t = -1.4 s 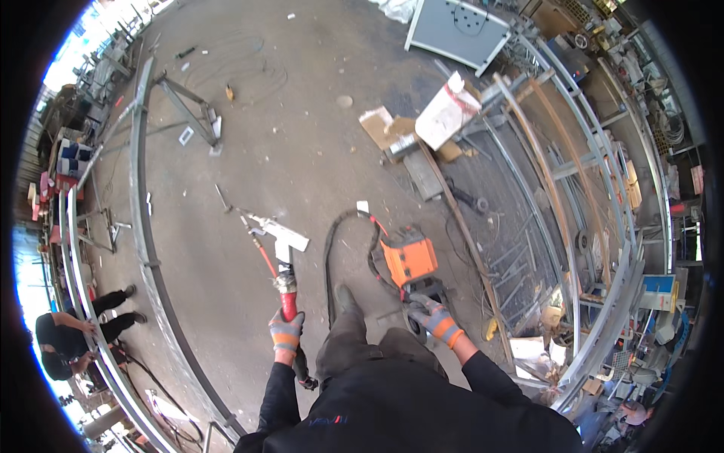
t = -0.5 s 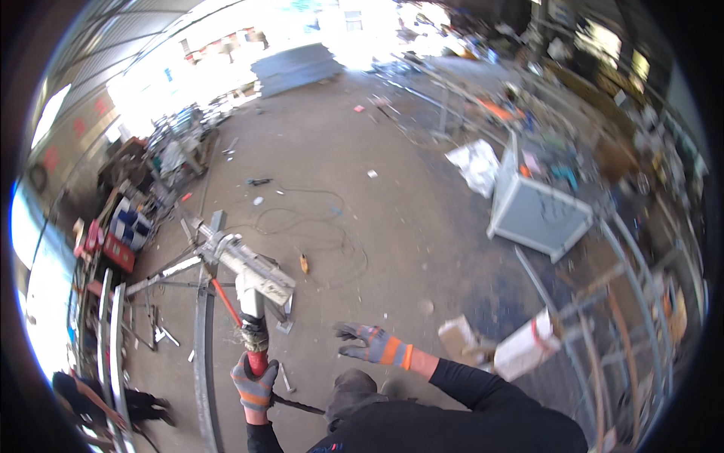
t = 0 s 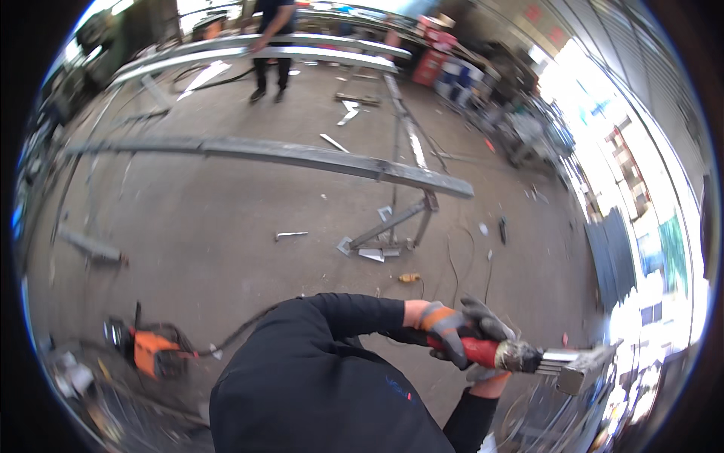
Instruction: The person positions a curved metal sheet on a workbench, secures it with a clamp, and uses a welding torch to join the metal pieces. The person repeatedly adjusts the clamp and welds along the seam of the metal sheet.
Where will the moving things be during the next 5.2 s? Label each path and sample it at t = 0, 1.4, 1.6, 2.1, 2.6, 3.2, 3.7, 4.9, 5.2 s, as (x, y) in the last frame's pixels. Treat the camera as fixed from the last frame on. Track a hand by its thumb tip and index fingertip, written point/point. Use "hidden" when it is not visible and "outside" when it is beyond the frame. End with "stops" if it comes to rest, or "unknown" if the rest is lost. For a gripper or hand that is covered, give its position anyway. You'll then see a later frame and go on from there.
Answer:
welding torch with red handle and black cable: (536, 361) outside outside outside (306, 411) (311, 402) (311, 402) (311, 402) hidden
left hand: (467, 364)/(477, 360) outside outside outside (305, 407)/(308, 408) outside outside unknown
right hand: (467, 368)/(485, 317) (412, 452)/outside (387, 402)/(381, 392) (385, 331)/(387, 325) (404, 336)/(407, 330) (450, 400)/(446, 390) outside unknown

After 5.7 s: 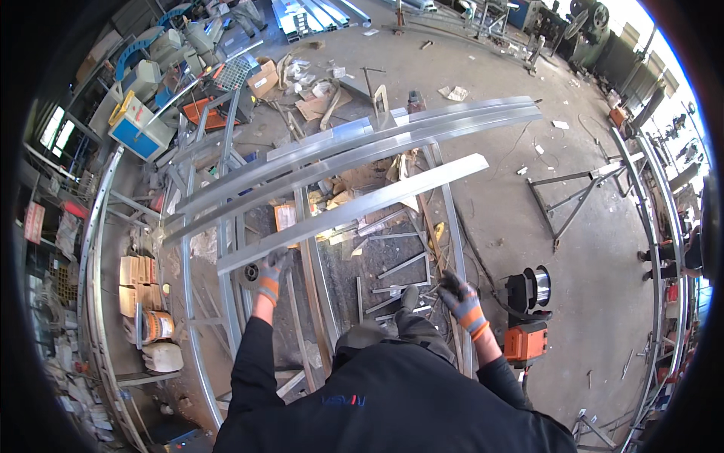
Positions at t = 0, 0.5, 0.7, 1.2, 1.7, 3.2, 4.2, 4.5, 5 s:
curved metal bar with two C-clamps attached: (342, 135) (342, 135) (363, 139) (368, 158) (379, 134) (438, 372) outside outside outside
left hand: (283, 254)/(281, 248) (259, 180)/(253, 159) (262, 179)/(262, 162) (267, 166)/(276, 162) (260, 158)/(265, 144) (265, 363)/(273, 340) outside outside outside
right hand: (439, 294)/(444, 273) (411, 141)/(415, 124) (411, 121)/(408, 102) (413, 131)/(408, 124) (408, 111)/(407, 99) (489, 382)/(489, 367) (492, 449)/(491, 438) outside/(495, 451) outside

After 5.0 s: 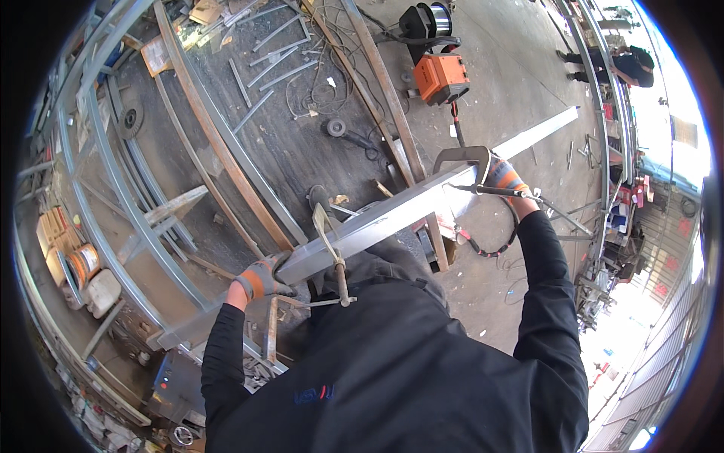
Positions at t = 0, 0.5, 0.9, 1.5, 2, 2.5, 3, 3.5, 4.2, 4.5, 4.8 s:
welding torch with red handle and black cable: (456, 227) (456, 227) (456, 227) (456, 227) (456, 227) (459, 227) (456, 241) (509, 297) (558, 346) (552, 327) (548, 315)
curved metal bar with two C-clamps attached: (409, 206) (421, 207) (439, 210) (422, 187) (415, 185) (306, 165) (312, 170) (413, 190) (421, 197) (423, 195) (428, 203)
left hand: (292, 295)/(285, 254) (302, 303)/(293, 265) (335, 313)/(312, 302) (422, 205)/(410, 182) (409, 207)/(399, 185) (311, 210)/(300, 185) (311, 221)/(301, 201) (413, 209)/(402, 179) (425, 207)/(414, 182) (418, 212)/(420, 185) (419, 220)/(427, 202)
right hand: (474, 178)/(471, 162) (478, 172)/(472, 162) (485, 189)/(499, 165) (462, 302)/(468, 290) (455, 301)/(459, 293) (456, 232)/(457, 225) (454, 244)/(453, 240) (504, 298)/(509, 297) (529, 348)/(538, 333) (526, 332)/(533, 318) (520, 323)/(527, 308)

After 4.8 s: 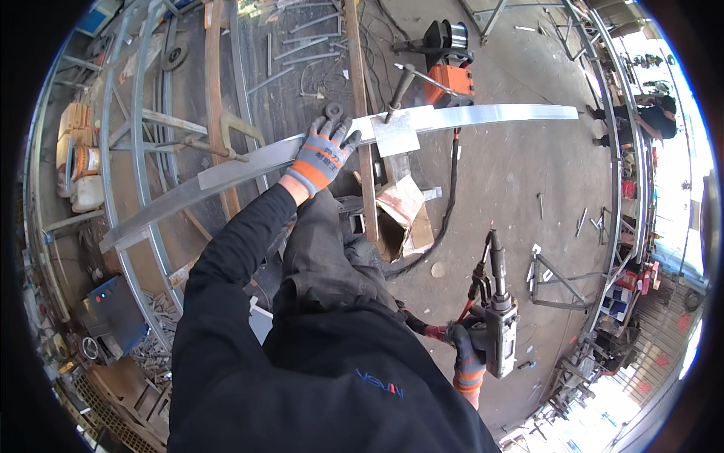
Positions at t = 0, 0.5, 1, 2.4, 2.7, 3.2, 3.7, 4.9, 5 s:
welding torch with red handle and black cable: (500, 324) (478, 273) (454, 293) (447, 273) (442, 271) (420, 265) (420, 234) (379, 152) (378, 154)
left hand: (342, 149)/(356, 131) (360, 150)/(352, 130) (368, 141)/(351, 121) (335, 151)/(368, 140) (346, 160)/(357, 145) (340, 154)/(360, 142) (341, 164)/(359, 143) (346, 173)/(360, 145) (347, 173)/(361, 144)
right hand: (452, 331)/(469, 310) (427, 292)/(436, 289) (408, 304)/(425, 285) (403, 295)/(414, 289) (398, 290)/(404, 294) (379, 287)/(393, 278) (415, 248)/(400, 250) (375, 210)/(385, 184) (375, 211)/(384, 187)

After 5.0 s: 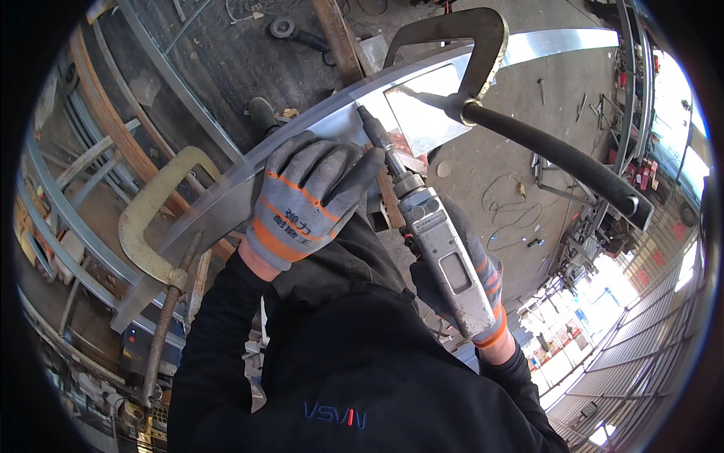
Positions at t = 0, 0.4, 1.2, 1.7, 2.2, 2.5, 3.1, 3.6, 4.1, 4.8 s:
welding torch with red handle and black cable: (431, 226) (433, 225) (438, 223) (438, 225) (438, 229) (438, 232) (437, 236) (438, 240) (439, 242) (439, 247)
left hand: (354, 192)/(371, 154) (356, 191)/(372, 154) (354, 189)/(371, 151) (349, 195)/(364, 171) (347, 208)/(349, 192) (347, 209)/(346, 198) (346, 210)/(342, 203) (339, 217)/(339, 203) (342, 219)/(333, 208) (342, 218)/(332, 209)
right hand: (420, 268)/(427, 231) (420, 263)/(434, 221) (422, 263)/(435, 212) (422, 280)/(435, 221) (424, 287)/(433, 228) (427, 291)/(434, 233) (432, 291)/(434, 238) (438, 288)/(433, 242) (441, 284)/(429, 255) (437, 286)/(440, 237)

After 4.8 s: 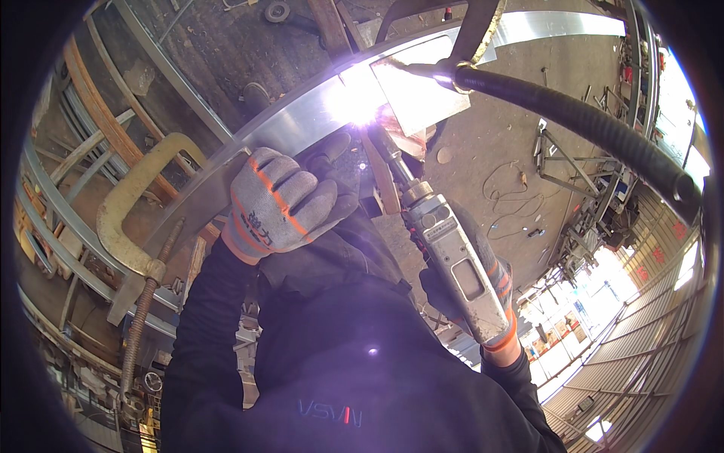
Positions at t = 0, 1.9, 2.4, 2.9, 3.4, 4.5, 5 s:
welding torch with red handle and black cable: (442, 236) (439, 227) (452, 205) (461, 197) (463, 195) (463, 201) (462, 207)
left hand: (336, 203)/(325, 193) (306, 147)/(281, 92) (314, 147)/(284, 91) (313, 149)/(285, 91) (317, 145)/(286, 88) (311, 146)/(281, 89) (310, 146)/(280, 90)
right hand: (440, 279)/(444, 225) (425, 268)/(439, 224) (434, 258)/(444, 210) (452, 254)/(455, 206) (491, 229)/(448, 211) (470, 254)/(462, 220) (474, 253)/(466, 224)

